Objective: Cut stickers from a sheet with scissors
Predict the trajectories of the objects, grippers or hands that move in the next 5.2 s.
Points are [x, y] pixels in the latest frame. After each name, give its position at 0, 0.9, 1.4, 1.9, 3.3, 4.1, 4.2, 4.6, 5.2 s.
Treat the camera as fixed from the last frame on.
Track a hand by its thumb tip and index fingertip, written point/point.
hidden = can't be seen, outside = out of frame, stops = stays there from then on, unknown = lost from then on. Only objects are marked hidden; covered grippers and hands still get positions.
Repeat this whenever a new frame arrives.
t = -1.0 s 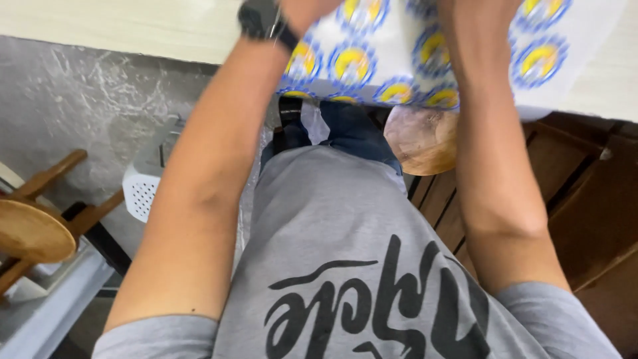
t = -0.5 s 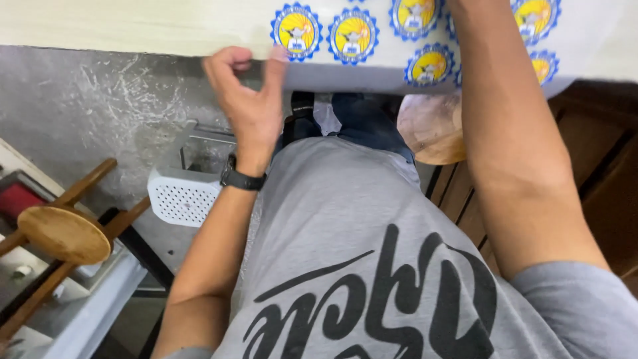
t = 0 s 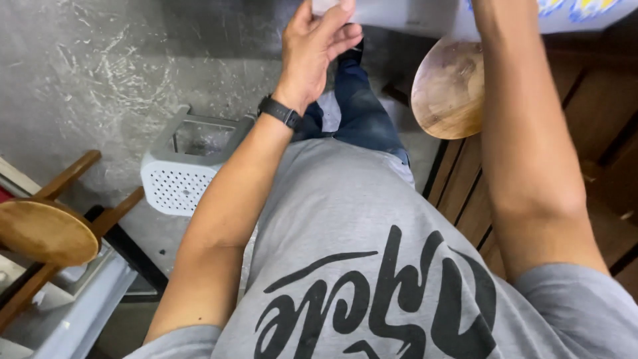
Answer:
sheet of blue and yellow stickers: [439, 12] [392, 52] [350, 66] [408, 59] [451, 13] [467, 4] [465, 2] outside outside
black-handled scissors: hidden [361, 105] [364, 109] [362, 102] [364, 65] [367, 53] [366, 46] [364, 38] [363, 21]
left hand: [350, 9]/[336, 7] [349, 47]/[349, 49] [350, 54]/[350, 62] [348, 63]/[346, 63] [341, 70]/[339, 80] outside/[341, 9] outside/[338, 9] outside/[336, 10] [336, 9]/[330, 26]
right hand: [408, 16]/[437, 11] [337, 123]/[359, 132] [339, 109]/[363, 123] [340, 108]/[358, 123] [340, 81]/[351, 98] [343, 77]/[370, 97] [343, 69]/[369, 89] [341, 60]/[369, 80] [341, 34]/[362, 64]

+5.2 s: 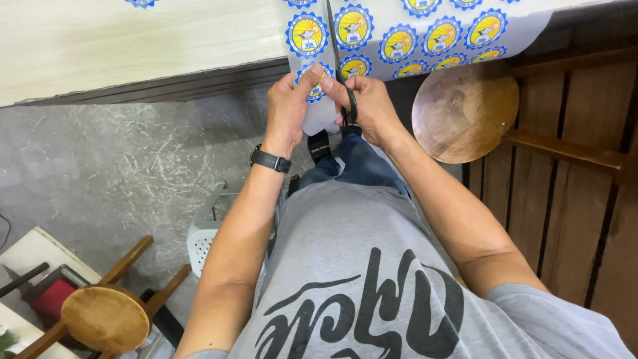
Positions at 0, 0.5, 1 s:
sheet of blue and yellow stickers: [414, 30] [411, 9] outside
black-handled scissors: [338, 68] [331, 50] [328, 36]
right hand: [323, 80]/[346, 98] [315, 63]/[331, 87] [310, 48]/[330, 73]

